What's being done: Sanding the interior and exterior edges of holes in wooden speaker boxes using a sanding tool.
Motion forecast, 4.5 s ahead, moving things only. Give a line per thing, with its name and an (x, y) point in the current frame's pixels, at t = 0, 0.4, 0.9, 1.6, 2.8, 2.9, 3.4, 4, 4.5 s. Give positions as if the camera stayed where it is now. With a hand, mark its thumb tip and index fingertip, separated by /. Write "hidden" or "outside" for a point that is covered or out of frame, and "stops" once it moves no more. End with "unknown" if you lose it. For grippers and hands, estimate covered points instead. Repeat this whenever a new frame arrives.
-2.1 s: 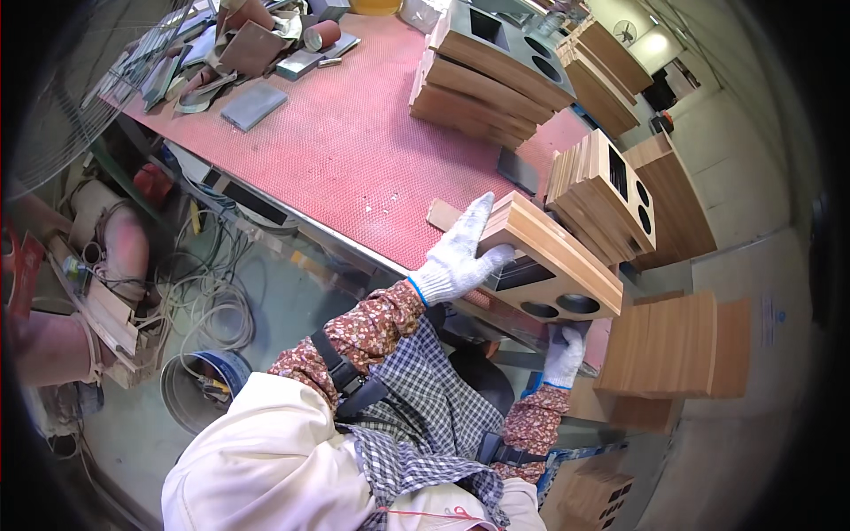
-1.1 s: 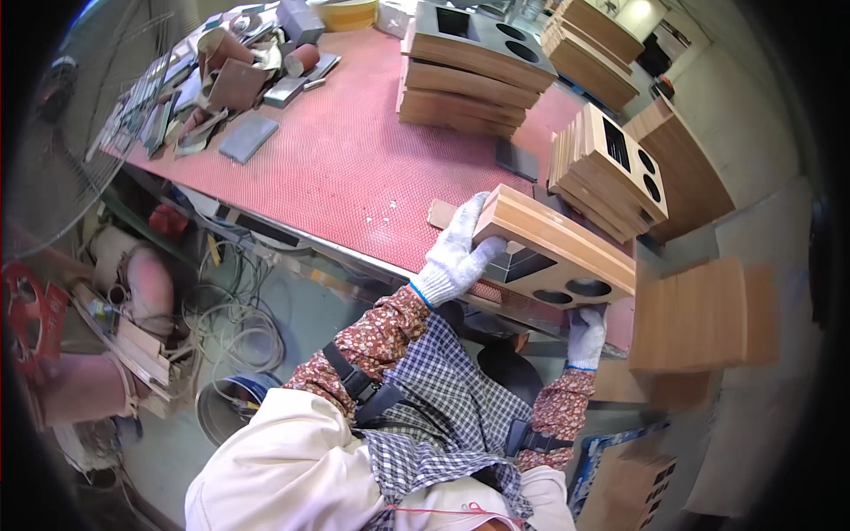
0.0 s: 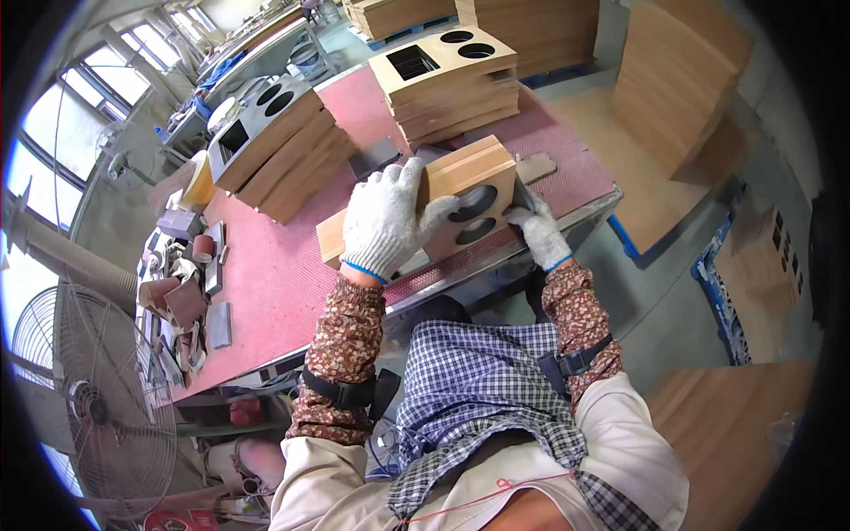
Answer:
bundle of wooden speaker panels with holes: (428, 206) (428, 210) (411, 219) (382, 233) (411, 211) (411, 210) (412, 209) (412, 211) (450, 197)
gray sanding tool: (522, 195) (541, 164) (563, 129) hidden hidden hidden hidden hidden hidden
left hand: (450, 202)/(420, 160) (463, 190)/(424, 168) (476, 187)/(435, 173) (463, 188)/(410, 157) (376, 245)/(349, 227) (376, 245)/(349, 227) (377, 243)/(350, 226) (377, 244)/(353, 226) (365, 247)/(348, 225)
right hand: (508, 215)/(501, 188) (525, 207)/(517, 182) (573, 139)/(553, 138) (530, 137)/(529, 126) (554, 140)/(538, 135) (555, 143)/(540, 138) (547, 164)/(534, 154) (559, 168)/(551, 158) (542, 196)/(541, 173)

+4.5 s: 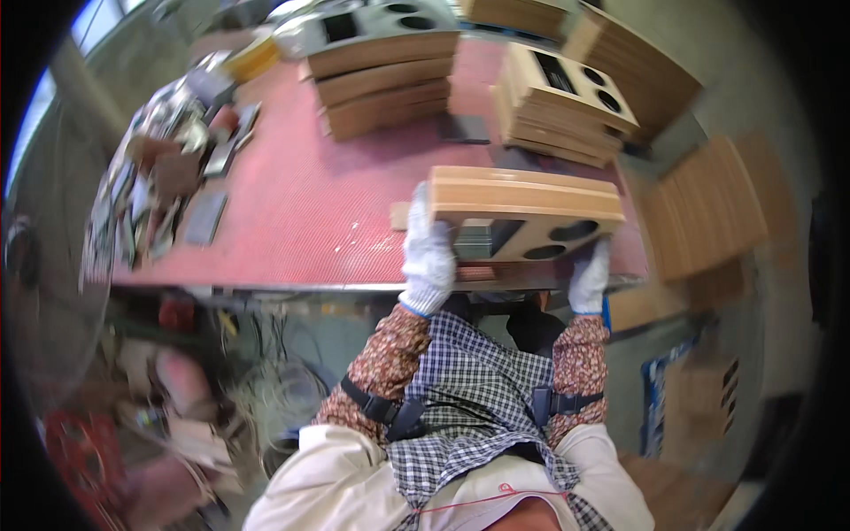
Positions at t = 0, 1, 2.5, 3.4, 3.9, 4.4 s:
bundle of wooden speaker panels with holes: (523, 212) (487, 221) (526, 215) (528, 215) (532, 218) (535, 211)
gray sanding tool: hidden (534, 165) (531, 267) (524, 261) (518, 253) (510, 247)
left hand: (442, 220)/(421, 187) (385, 222)/(395, 215) (534, 223)/(512, 171) (537, 223)/(510, 172) (535, 220)/(512, 169) (528, 223)/(506, 171)
right hand: (585, 251)/(594, 231) (545, 174)/(553, 165) (521, 289)/(537, 274) (517, 280)/(521, 265) (511, 269)/(523, 250) (513, 261)/(513, 258)

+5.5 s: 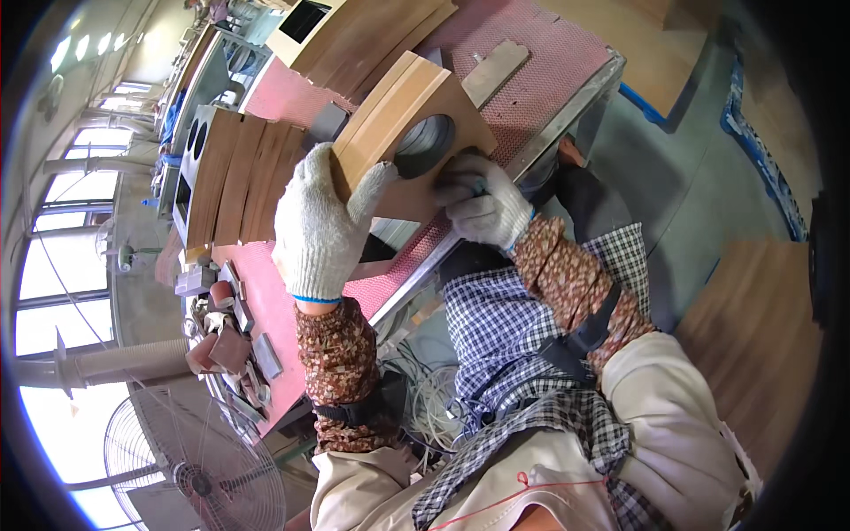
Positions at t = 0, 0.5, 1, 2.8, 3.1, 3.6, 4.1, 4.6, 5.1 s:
bundle of wooden speaker panels with holes: (394, 149) (389, 152) (381, 153) (380, 152) (379, 151) (377, 158) (374, 159) (388, 160) (382, 160)
gray sanding tool: (465, 181) (479, 174) (435, 139) (452, 159) (446, 164) (432, 154) (443, 134) (416, 128) (429, 133)
left hand: (387, 171)/(330, 153) (388, 167)/(331, 152) (390, 159)/(339, 153) (391, 165)/(340, 152) (392, 161)/(340, 156) (385, 157)/(338, 148) (382, 159)/(338, 156) (359, 156)/(328, 145) (361, 163)/(322, 153)
right hand: (448, 149)/(449, 166) (501, 220)/(482, 182) (448, 181)/(455, 171) (424, 147)/(449, 172) (423, 130)/(451, 158) (444, 191)/(429, 183) (460, 164)/(461, 141) (432, 160)/(433, 147) (430, 168)/(434, 143)

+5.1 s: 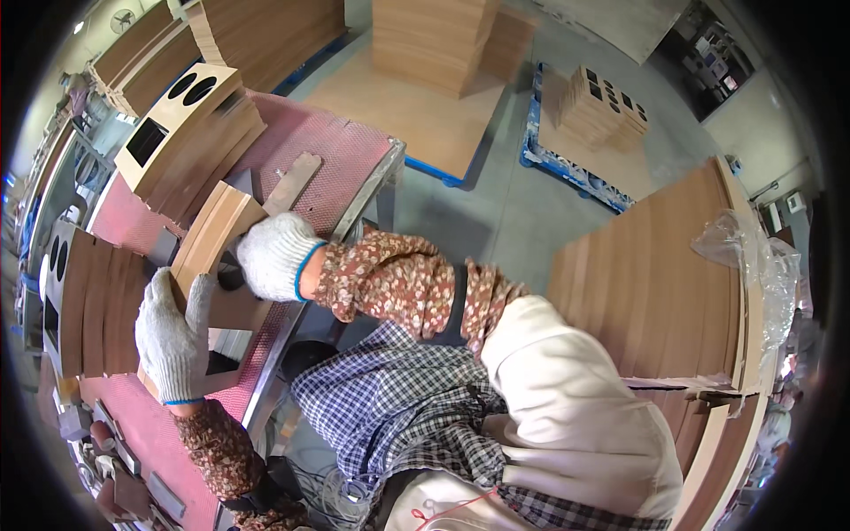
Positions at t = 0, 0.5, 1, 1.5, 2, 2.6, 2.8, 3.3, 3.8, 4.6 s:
bundle of wooden speaker panels with holes: (215, 276) (220, 266) (213, 285) (212, 290) (210, 296) (214, 299) (221, 297) (223, 233) stops
gray sanding tool: (249, 248) (262, 252) (264, 268) (260, 265) (187, 172) (184, 171) (194, 165) (299, 161) (317, 160) (304, 161)
left hand: (199, 280)/(167, 274) (221, 263)/(191, 265) (223, 260)/(188, 274) (221, 258)/(183, 269) (222, 254)/(187, 266) (231, 369)/(196, 351) (221, 357)/(195, 342) (206, 235)/(144, 249) (206, 219)/(144, 214) (209, 217)/(150, 221)
right hand: (254, 280)/(255, 257) (269, 281)/(264, 265) (251, 267)/(253, 276) (277, 275)/(269, 263) (198, 201)/(174, 163) (195, 202)/(173, 164) (204, 191)/(187, 155) (293, 181)/(282, 184) (307, 168)/(297, 166) (299, 177)/(290, 183)

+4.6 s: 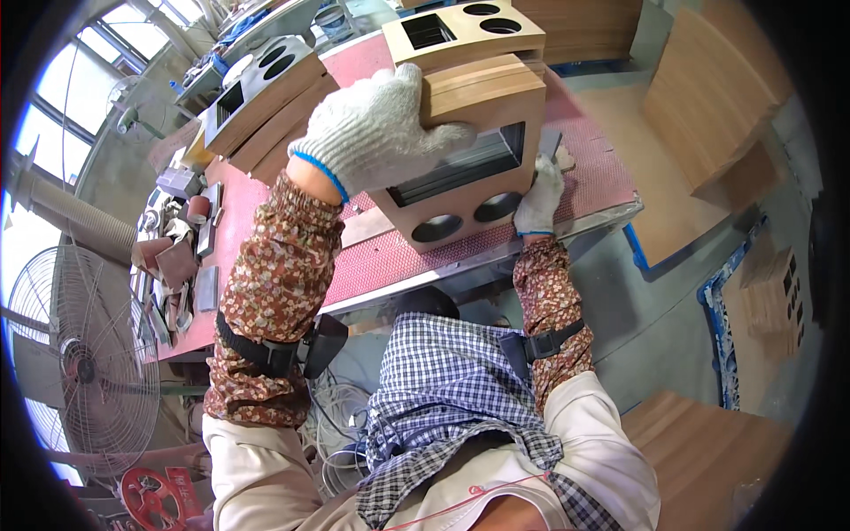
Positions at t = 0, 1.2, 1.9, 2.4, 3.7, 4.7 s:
gray sanding tool: (550, 150) (543, 219) (567, 187) (565, 202) (486, 211) (486, 202)
left hand: (461, 136)/(399, 99) (479, 133)/(453, 113) (478, 134)/(462, 115) (483, 128)/(455, 118) (446, 134)/(423, 106) (438, 135)/(420, 107)
right hand: (538, 160)/(527, 158) (536, 243)/(535, 218) (544, 198)/(563, 175) (558, 217)/(564, 197) (463, 224)/(466, 202) (497, 220)/(490, 205)

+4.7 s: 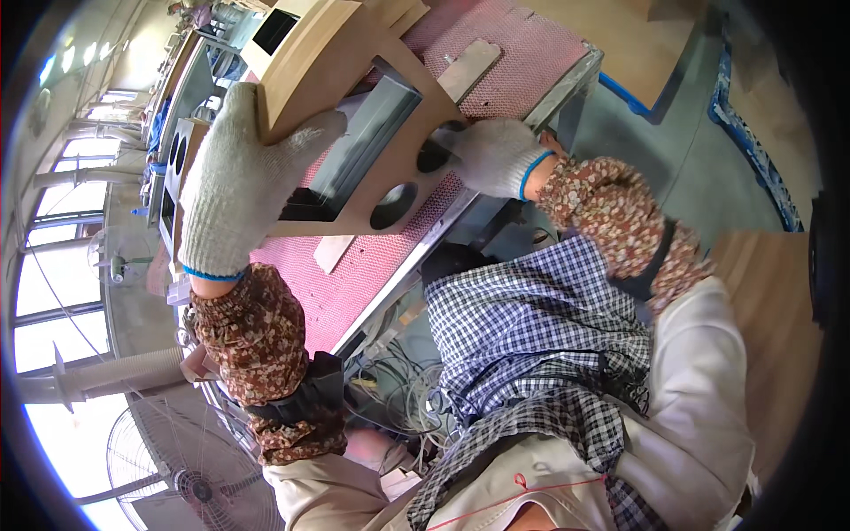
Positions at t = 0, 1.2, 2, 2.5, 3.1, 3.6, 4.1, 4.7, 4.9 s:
bundle of wooden speaker panels with holes: (356, 130) (355, 133) (344, 143) (335, 153) (341, 150) (370, 133) (361, 130) (363, 125) (358, 130)
gray sanding tool: (445, 141) (448, 160) (458, 157) (464, 145) (467, 147) (466, 143) (440, 152) (442, 160) (450, 157)
left hand: (320, 126)/(289, 112) (353, 111)/(291, 107) (358, 106)/(277, 96) (346, 107)/(276, 124) (362, 102)/(281, 108) (352, 108)/(291, 106) (327, 125)/(288, 116) (339, 118)/(290, 109) (349, 116)/(278, 113)
right hand: (465, 152)/(451, 140) (445, 177)/(440, 182) (470, 174)/(468, 176) (455, 175)/(455, 174) (457, 173)/(452, 167) (471, 169)/(464, 139) (454, 179)/(446, 170) (440, 178)/(426, 152) (456, 180)/(442, 151)

